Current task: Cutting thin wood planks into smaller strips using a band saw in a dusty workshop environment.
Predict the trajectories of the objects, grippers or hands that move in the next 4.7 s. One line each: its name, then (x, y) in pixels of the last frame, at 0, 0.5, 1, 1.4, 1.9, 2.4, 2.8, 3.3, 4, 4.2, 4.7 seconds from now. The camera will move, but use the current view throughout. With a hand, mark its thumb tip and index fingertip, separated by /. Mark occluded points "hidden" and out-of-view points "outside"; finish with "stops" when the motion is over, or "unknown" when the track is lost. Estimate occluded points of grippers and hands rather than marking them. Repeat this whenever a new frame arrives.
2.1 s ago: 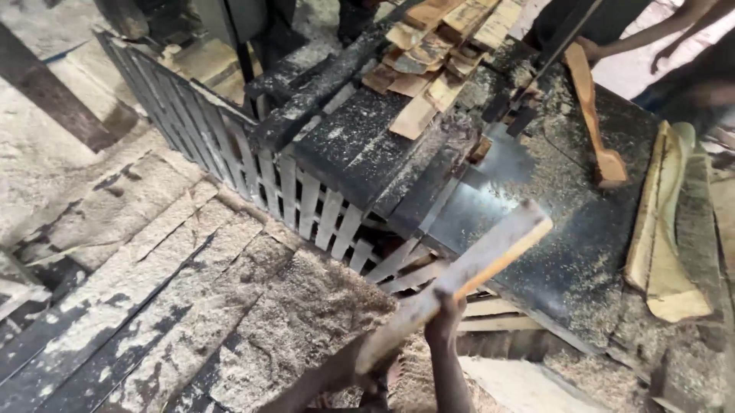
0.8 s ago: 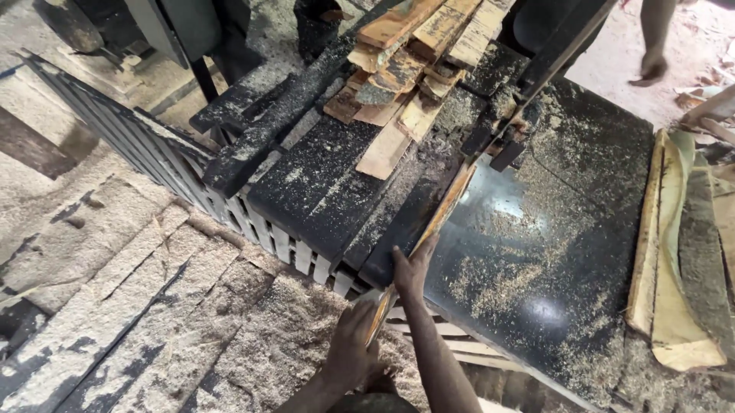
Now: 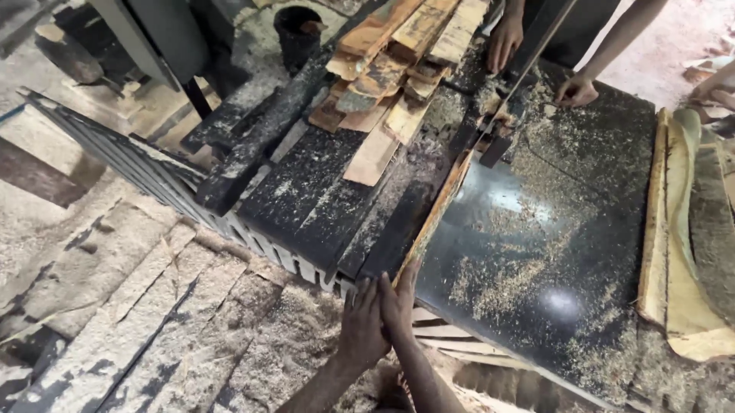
orange-edged wood plank: (446, 195) (457, 175) (455, 182) hidden hidden hidden hidden hidden hidden hidden hidden
curved greenish-yellow plank: (683, 241) (683, 241) (692, 235) (661, 246) (447, 356) (379, 351) (393, 293) (426, 228) (443, 202) (455, 183) (480, 155)
straight yellow plank: (653, 224) (653, 224) (653, 224) (653, 224) (653, 224) (653, 224) (653, 224) (653, 224) (653, 224) (653, 224) (666, 204)
left hand: (395, 315)/(378, 277) (425, 261)/(420, 219) (427, 249)/(398, 216) (437, 282)/(416, 251) outside unknown
right hand: (385, 274)/(416, 258) (429, 212)/(449, 201) (665, 309)/(714, 303) (569, 308)/(581, 308) outside outside/(377, 364) (348, 347)/(402, 309) (396, 243)/(435, 225) (421, 292)/(441, 271) (434, 255)/(453, 234) (605, 281)/(640, 267)

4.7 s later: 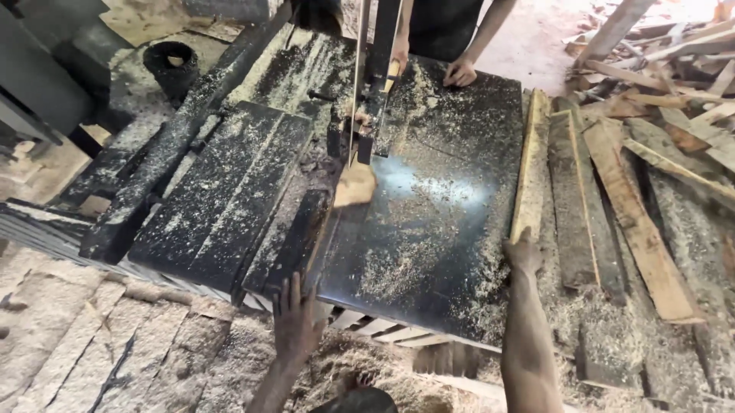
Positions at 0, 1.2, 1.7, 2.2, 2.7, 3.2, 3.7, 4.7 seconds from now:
straight yellow plank: (529, 170) (251, 360) (297, 280) (310, 243) (322, 207) (343, 179) (389, 92) hidden
dusty grey-brown plank: (572, 201) (572, 201) (572, 201) (572, 201) (572, 201) (572, 201) (570, 202) (312, 340)
right hand: (503, 246)/(529, 227) (259, 385)/(302, 338) (293, 294)/(329, 274) (307, 237)/(339, 226) (298, 275)/(329, 259) (333, 207)/(350, 191) (544, 267)/(557, 270) (274, 387)/(316, 349)

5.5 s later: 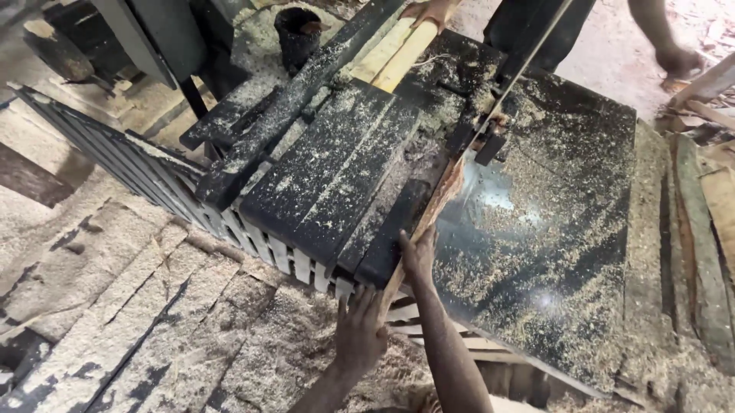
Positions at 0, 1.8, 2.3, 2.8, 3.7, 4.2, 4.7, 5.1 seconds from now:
thin reddish-edged plank: (701, 241) (525, 326) (390, 341) (401, 289) (447, 192) (471, 175) (471, 175) hidden
tan plank with flared end: (721, 224) (721, 224) (721, 224) (721, 224) (721, 224) (721, 224) outside (611, 325)
left hand: (383, 327)/(376, 292) outside/(414, 412) unknown
right hand: (401, 232)/(434, 221) outside/(464, 391) (343, 385)/(391, 347) (370, 302)/(413, 282) (411, 251)/(425, 236) (559, 275)/(586, 258) (702, 342)/(716, 324) (512, 388)/(542, 377)

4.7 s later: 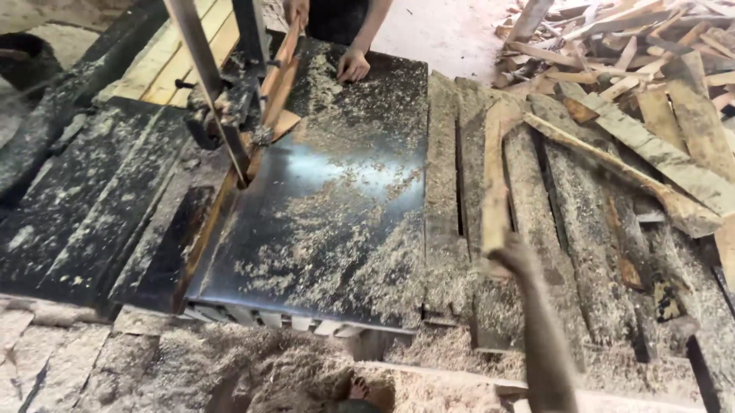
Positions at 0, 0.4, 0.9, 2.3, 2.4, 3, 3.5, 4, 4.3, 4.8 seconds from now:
tan plank with flared end: (497, 178) (369, 271) (204, 365) (195, 258) (193, 244) (223, 181) (234, 98) stops
narrow yellow wedge-ended plank: (620, 170) (620, 170) (620, 170) (620, 170) (620, 170) (620, 170) (620, 170) (612, 172) (617, 172) (493, 217)
right hand: (488, 258)/(500, 238) (326, 364)/(358, 341) outside (210, 333)/(217, 321) (209, 346)/(210, 330) (226, 230)/(230, 223) (474, 220)/(473, 218) (722, 225)/(690, 230) (704, 225)/(696, 223) (460, 308)/(486, 297)

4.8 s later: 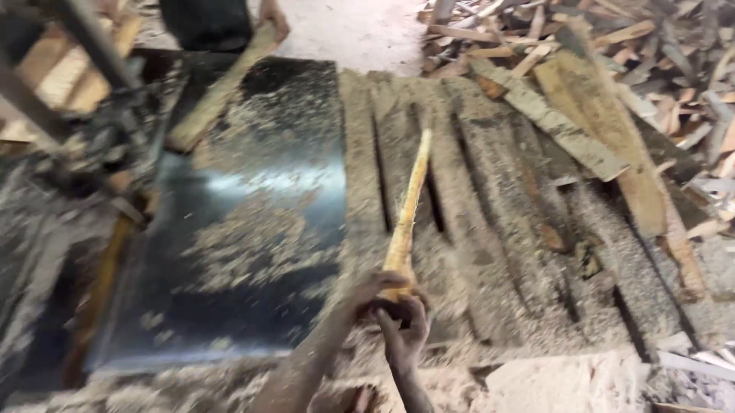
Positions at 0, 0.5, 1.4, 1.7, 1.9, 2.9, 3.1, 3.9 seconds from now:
narrow yellow wedge-ended plank: (408, 212) outside outside outside (35, 315) (64, 253) (69, 267) hidden
left hand: (377, 289)/(378, 282) outside outside outside/(25, 404) (10, 399)/(27, 389) (89, 306)/(103, 299) (144, 332)/(109, 314) (427, 309)/(403, 275)
right hand: (393, 310)/(416, 294) outside outside/(111, 345) (78, 360)/(124, 296) (90, 319)/(134, 266) (127, 277)/(137, 269) (177, 320)/(193, 286) (530, 234)/(567, 226)

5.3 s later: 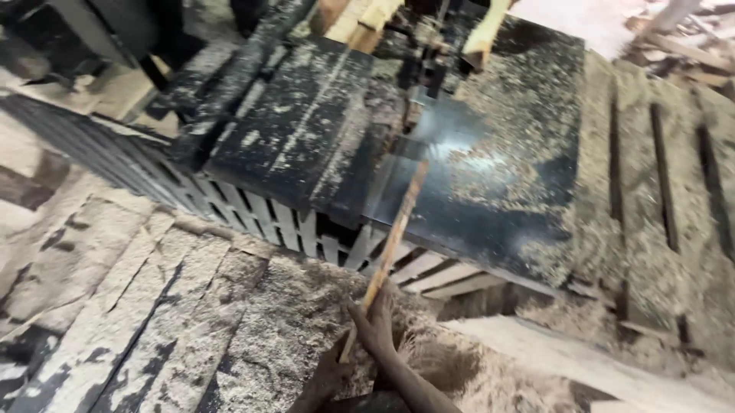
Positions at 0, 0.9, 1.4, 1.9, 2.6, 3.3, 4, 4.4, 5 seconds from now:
dusty strip with orange patch: (388, 252) (404, 117) (418, 121) (418, 121) (418, 121) hidden hidden hidden hidden
dark-barked paddle-shaped plank: outside outside outside outside outside (544, 293) (377, 211) (377, 194) (388, 168)
left hand: (353, 374)/(354, 331) (392, 164)/(382, 140) (442, 187)/(422, 157) (626, 278)/(605, 239) (628, 284)/(602, 254) (464, 354)/(466, 361) (330, 337)/(328, 307) (332, 305)/(327, 287) (340, 260)/(340, 247)
right hand: (351, 302)/(389, 277) (407, 172)/(409, 168) (547, 331)/(572, 329) outside (675, 293)/outside (450, 371)/(499, 358) (336, 324)/(358, 298) (336, 299)/(358, 276) (353, 255)/(372, 234)

